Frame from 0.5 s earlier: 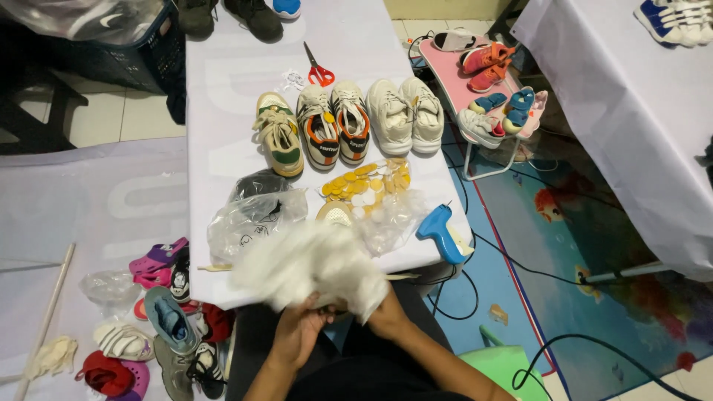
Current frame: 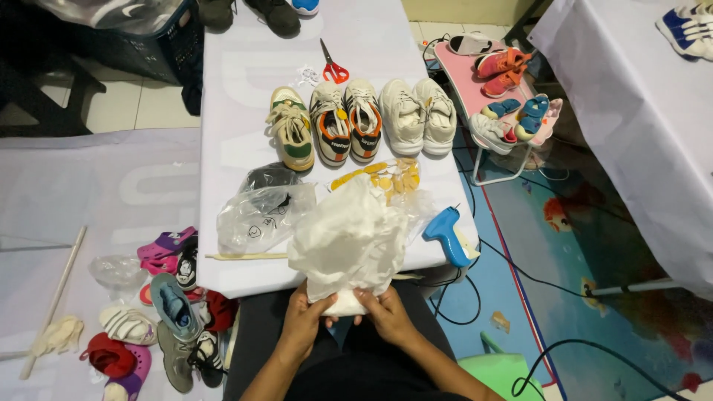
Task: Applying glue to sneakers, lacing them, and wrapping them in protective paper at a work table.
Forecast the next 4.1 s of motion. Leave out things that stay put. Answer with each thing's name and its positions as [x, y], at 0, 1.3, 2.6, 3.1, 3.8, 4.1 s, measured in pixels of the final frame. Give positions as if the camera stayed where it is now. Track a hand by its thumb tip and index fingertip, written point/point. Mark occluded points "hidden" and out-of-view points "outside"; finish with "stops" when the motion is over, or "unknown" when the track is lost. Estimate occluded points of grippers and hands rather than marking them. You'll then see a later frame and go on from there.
crumpled white wrapping paper: [349, 243] [342, 246] [349, 251] [335, 256] [351, 254] [355, 263]
left hand: [337, 292]/[335, 275] [345, 301]/[343, 297] [348, 304]/[344, 288] [337, 300]/[329, 281] [349, 311]/[349, 291] [348, 312]/[339, 286]
right hand: [356, 291]/[349, 294] [354, 304]/[357, 305] [357, 300]/[368, 310] [350, 328]/[349, 308] [360, 294]/[364, 309] [362, 304]/[359, 296]

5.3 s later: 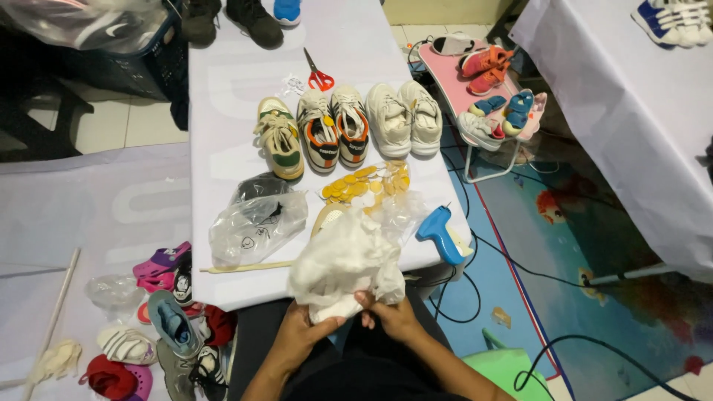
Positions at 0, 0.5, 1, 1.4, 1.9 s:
crumpled white wrapping paper: [345, 265] [360, 284] [341, 277] [352, 261] [335, 236]
left hand: [342, 318]/[341, 296] [346, 324]/[338, 288] [337, 313]/[329, 288] [343, 310]/[328, 260] [323, 268]/[314, 242]
right hand: [357, 296]/[359, 307] [356, 306]/[355, 307] [352, 315]/[355, 309] [370, 282]/[365, 279] [348, 274]/[354, 279]

